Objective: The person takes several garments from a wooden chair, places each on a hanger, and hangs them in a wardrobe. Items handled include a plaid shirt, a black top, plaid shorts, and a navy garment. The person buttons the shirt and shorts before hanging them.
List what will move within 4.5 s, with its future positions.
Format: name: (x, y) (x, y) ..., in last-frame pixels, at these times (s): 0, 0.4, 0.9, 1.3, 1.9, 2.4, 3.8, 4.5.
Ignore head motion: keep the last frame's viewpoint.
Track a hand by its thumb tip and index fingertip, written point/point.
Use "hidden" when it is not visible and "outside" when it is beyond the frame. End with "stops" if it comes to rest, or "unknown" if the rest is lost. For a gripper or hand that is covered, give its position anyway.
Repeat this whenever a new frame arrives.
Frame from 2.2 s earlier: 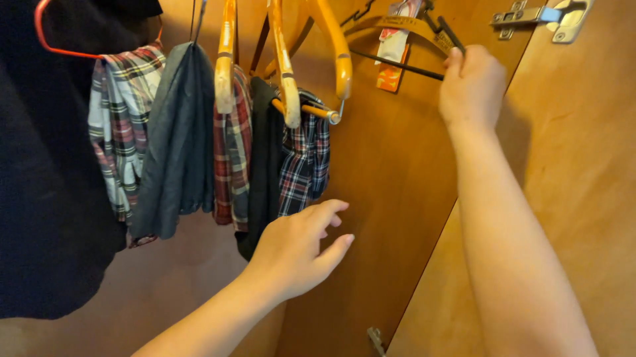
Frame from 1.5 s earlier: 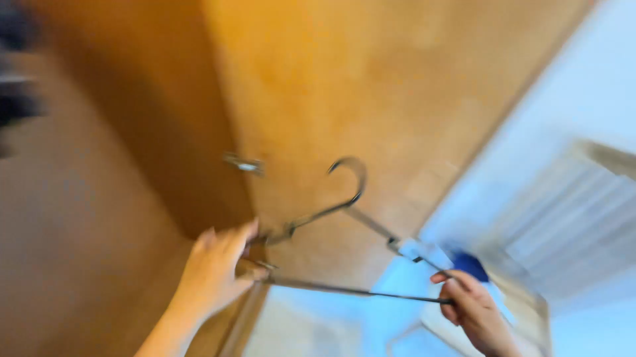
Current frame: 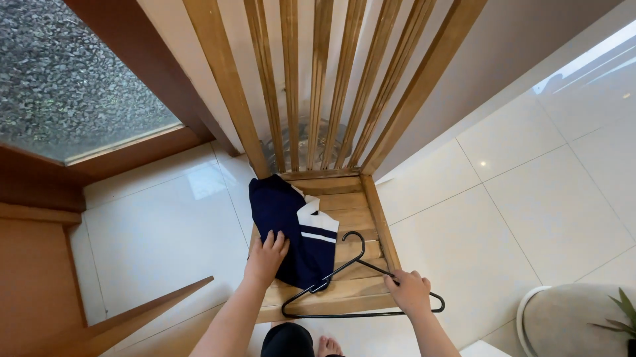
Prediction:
black plastic hanger: (360, 281) (356, 274) (434, 328) stops
navy garment with white stripes: (296, 233) (289, 235) outside outside hidden hidden hidden outside
left hand: (274, 264)/(289, 238) (276, 238)/(269, 243) (262, 285)/(267, 293) outside/(354, 316) outside outside outside outside/(295, 342)
right hand: (387, 276)/(390, 280) (380, 269)/(388, 253) (322, 335)/(346, 269) (440, 342)/(398, 321) outside outside outside outside

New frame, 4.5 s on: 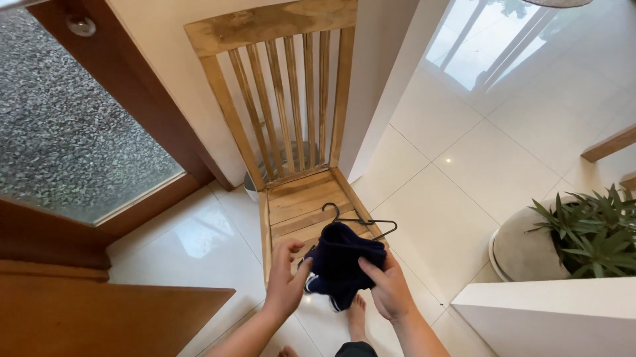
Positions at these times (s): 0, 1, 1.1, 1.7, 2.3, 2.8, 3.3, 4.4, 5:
black plastic hanger: (346, 224) (348, 210) (360, 212) (321, 257) (275, 298) outside outside hidden hidden
navy garment with white stripes: (342, 264) (358, 246) (355, 247) (291, 316) outside outside outside hidden outside
left hand: (308, 262)/(305, 249) (307, 240)/(304, 242) (308, 245)/(305, 247) (269, 342)/(260, 336) outside outside outside unknown
right hand: (361, 260)/(362, 248) (371, 234)/(365, 228) (369, 232)/(362, 227) (300, 282)/(293, 268) (301, 324)/(288, 325) outside unknown

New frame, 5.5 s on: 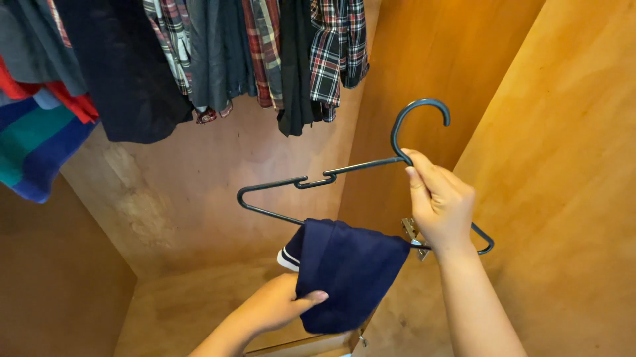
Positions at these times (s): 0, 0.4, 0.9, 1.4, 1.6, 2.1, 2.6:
black plastic hanger: (376, 193) (381, 198) (373, 164) (409, 51) outside outside outside
navy garment with white stripes: (346, 273) (360, 280) (388, 261) (367, 144) (362, 91) outside outside
left hand: (325, 296)/(324, 292) (285, 290)/(299, 285) (313, 280)/(326, 243) (441, 177)/(442, 150) (454, 96)/(449, 79) outside outside
right hand: (413, 167)/(406, 153) (421, 176)/(409, 162) (406, 114)/(412, 100) (432, 151)/(431, 107) (438, 70)/(440, 30) outside outside

